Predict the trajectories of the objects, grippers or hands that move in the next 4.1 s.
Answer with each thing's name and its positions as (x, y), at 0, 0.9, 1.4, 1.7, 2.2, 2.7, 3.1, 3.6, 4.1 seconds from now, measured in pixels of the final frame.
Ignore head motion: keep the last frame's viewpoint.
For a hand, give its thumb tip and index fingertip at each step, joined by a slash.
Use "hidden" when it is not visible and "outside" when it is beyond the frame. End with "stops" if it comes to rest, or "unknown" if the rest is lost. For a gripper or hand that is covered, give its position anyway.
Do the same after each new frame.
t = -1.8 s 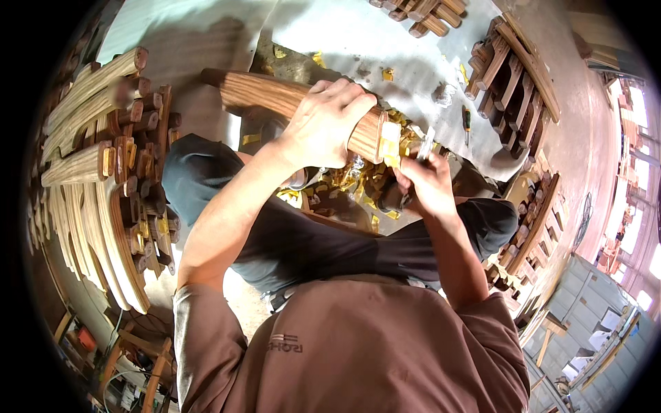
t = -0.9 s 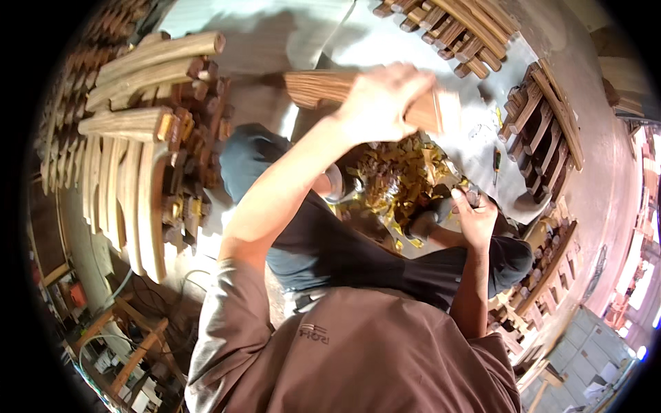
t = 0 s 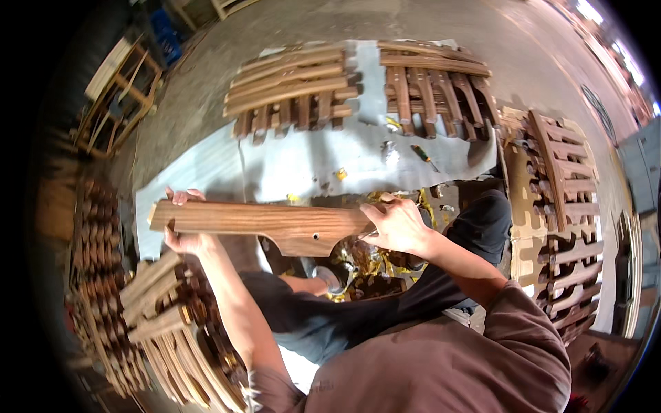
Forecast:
shaped wooden furniture part: (279, 222) (466, 179) (527, 214) (562, 284) (565, 299) (561, 296) (564, 302) (574, 294) hidden
left hand: (170, 232)/(170, 188) (437, 142)/(434, 147) (496, 167)/(491, 159) (401, 154)/(401, 155) (350, 153)/(352, 158) (316, 160)/(317, 164) (303, 159)/(303, 163) (280, 169)/(281, 170) (232, 230)/(229, 227)
right hand: (368, 234)/(368, 204) (502, 241)/(520, 223) (526, 283)/(534, 282) (534, 335)/(543, 335) (535, 333)/(537, 337) (537, 337)/(546, 338) (554, 331)/(556, 335) (560, 303)/(559, 305) (558, 224)/(551, 222)

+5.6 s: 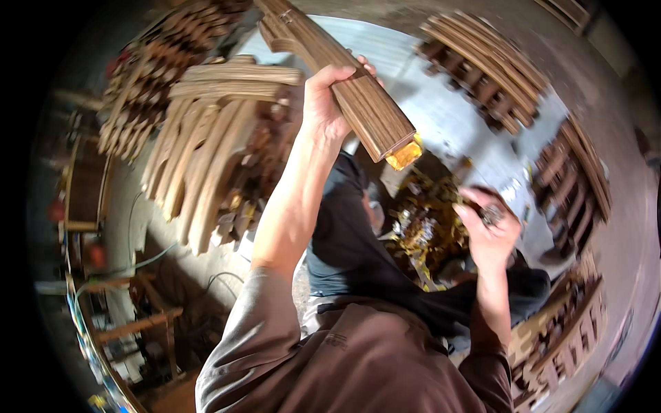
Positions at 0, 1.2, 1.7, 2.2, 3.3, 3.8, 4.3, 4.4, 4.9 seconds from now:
shaped wooden furniture part: (328, 64) (430, 108) (433, 93) (423, 84) (429, 94) (426, 95) (428, 101) (422, 98) (410, 60)
small metal hand tool: (491, 215) (473, 226) (463, 209) hidden (494, 203) (489, 214) (460, 215) (470, 225) hidden
yellow masking tape strip: (405, 155) (457, 199) (454, 203) (455, 193) (463, 197) (452, 193) (449, 200) (454, 200) hidden
left hand: (350, 69)/(359, 56) (448, 123)/(454, 124) (450, 124)/(455, 103) (444, 108)/(447, 90) (442, 110)/(452, 95) (431, 104)/(441, 90) (436, 104)/(446, 90) (437, 105)/(445, 92) (446, 115)/(447, 98)
right hand: (459, 202)/(467, 186) (465, 211)/(471, 200) (461, 218)/(471, 221) (455, 255)/(461, 256) (481, 191)/(479, 192) (473, 201)/(472, 198) (442, 201)/(439, 205) (452, 212)/(447, 213) (477, 240)/(474, 235)

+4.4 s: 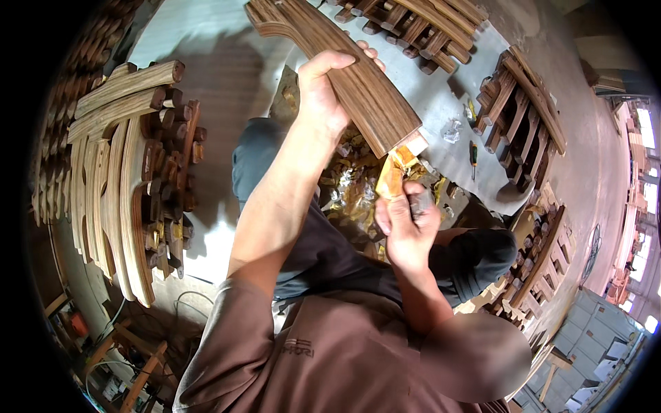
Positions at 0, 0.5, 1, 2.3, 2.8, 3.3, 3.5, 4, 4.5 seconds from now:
shaped wooden furniture part: (328, 52) (294, 1) (363, 35) (415, 63) (369, 57) (388, 72) (439, 87) (478, 154) (453, 93)
small metal hand tool: (418, 201) hidden hidden (437, 98) (439, 175) (452, 190) (448, 196) (481, 174) (500, 168)
left hand: (351, 57)/(362, 37) (365, 69)/(364, 45) (382, 91)/(358, 51) (405, 120)/(385, 81) (389, 101)/(398, 69) (376, 86)/(385, 70) (405, 91)/(409, 81) (422, 144)/(430, 145) (413, 118)/(403, 96)
right hand: (394, 189)/(387, 191) (427, 197)/(422, 191) (417, 199)/(418, 198) (435, 92)/(433, 76) (442, 182)/(455, 181) (443, 188)/(445, 190) (443, 196)/(444, 186) (466, 185)/(475, 172) (494, 163)/(497, 157)

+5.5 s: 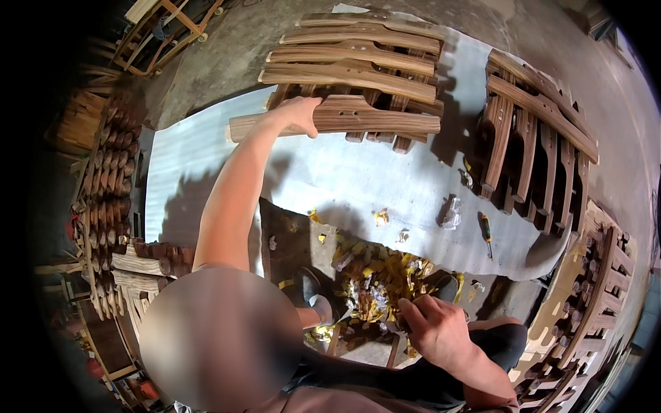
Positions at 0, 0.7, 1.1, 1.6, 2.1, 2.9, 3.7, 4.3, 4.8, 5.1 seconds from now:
shaped wooden furniture part: (137, 282) (137, 282) (137, 282) (141, 274) (136, 287) (150, 323) (286, 328) (276, 320) (285, 301) (301, 320)
small metal hand tool: hidden hidden hidden hidden hidden hidden (334, 353) (412, 344) (444, 378) (421, 403)
yellow masking tape strip: hidden hidden hidden hidden hidden hidden hidden hidden (336, 238) (383, 332)
left hand: (311, 133)/(318, 105) (310, 108)/(320, 81) (238, 181)/(230, 161) (150, 258)/(142, 282) (160, 272)/(144, 291) (156, 316)/(166, 290) (286, 317)/(319, 264) (237, 251)/(277, 232) (322, 285)/(272, 254) (333, 302)/(310, 282)
right hand: (411, 319)/(406, 304) (425, 318)/(424, 308) (415, 310)/(422, 305) (421, 297)/(426, 286) (413, 299)/(420, 286) (390, 306)/(394, 299) (332, 345)/(320, 340) (399, 347)/(416, 350) (411, 365)/(429, 342) (373, 387)/(389, 362)

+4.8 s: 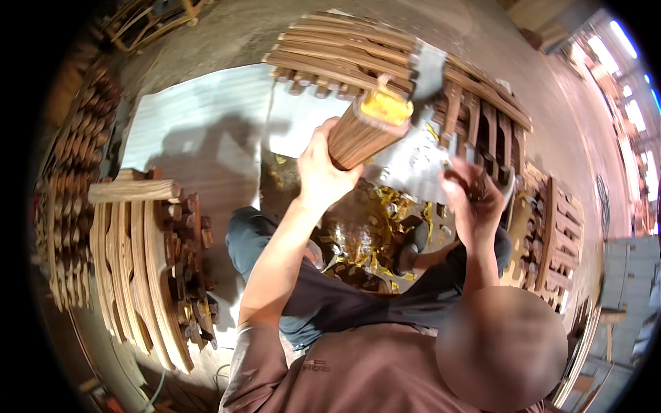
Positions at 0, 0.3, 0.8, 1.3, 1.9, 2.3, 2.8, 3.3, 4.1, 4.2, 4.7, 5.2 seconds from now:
shaped wooden furniture part: (353, 139) (355, 173) (340, 182) (345, 178) (286, 161) (317, 188) (356, 151) (367, 139) (445, 162) (453, 163) (483, 130) (482, 111)
small metal hand tool: (470, 188) (471, 173) (451, 170) (474, 204) (440, 213) hidden hidden hidden hidden hidden hidden hidden
yellow masking tape strip: (386, 105) (424, 156) (407, 177) (443, 184) hidden hidden hidden hidden hidden hidden hidden hidden
left hand: (361, 155)/(335, 119) (360, 183)/(358, 145) (334, 189)/(335, 160) (347, 187)/(365, 163) (250, 131)/(244, 112) (225, 140)/(250, 113) (288, 136)/(306, 124) (358, 173)/(356, 157) (371, 182)/(374, 164) (377, 185)/(380, 167) (349, 161)/(354, 141) (340, 199)/(346, 176)
right hand: (446, 181)/(451, 163) (439, 166)/(443, 146) (435, 180)/(434, 176) (470, 182)/(460, 182) (433, 213)/(435, 207) (395, 257)/(404, 219) (390, 234)/(405, 211) (393, 212)/(404, 195) (427, 177)/(416, 156) (431, 180)/(421, 159) (495, 150)/(499, 136) (496, 130)/(499, 117)

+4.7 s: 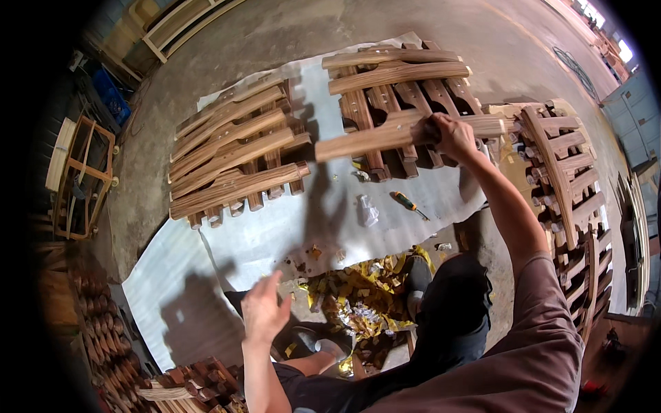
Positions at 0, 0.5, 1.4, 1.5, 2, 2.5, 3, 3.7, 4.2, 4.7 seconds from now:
shaped wooden furniture part: (408, 134) (398, 97) (383, 130) stops
shaped wooden furniture part: (165, 393) (165, 393) (165, 393) (168, 402) (170, 405) (226, 337) (269, 307) (255, 330) (251, 327) (253, 324)
small metal hand tool: hidden hidden (351, 259) (348, 274) (365, 272) (329, 350) (290, 324) (292, 337) (277, 325) (293, 335)
crumpled white and red paper wad: hidden hidden hidden hidden hidden (224, 323) (239, 320) (260, 315) (265, 322) (271, 330)
left hand: (288, 296)/(278, 274) (308, 327)/(300, 300) (190, 353)/(178, 353) (168, 370)/(161, 387) (175, 408)/(168, 396) (263, 348)/(222, 324) (315, 326)/(257, 311) (292, 338)/(249, 317) (292, 332)/(232, 329) (288, 331)/(232, 322)
right hand: (439, 137)/(433, 118) (427, 104)/(421, 85) (357, 268)/(355, 254) (355, 284)/(353, 269) (366, 281)/(364, 269) (307, 358)/(296, 347) (293, 325)/(286, 318) (292, 343)/(281, 328) (284, 332)/(291, 322) (285, 332)/(300, 335)

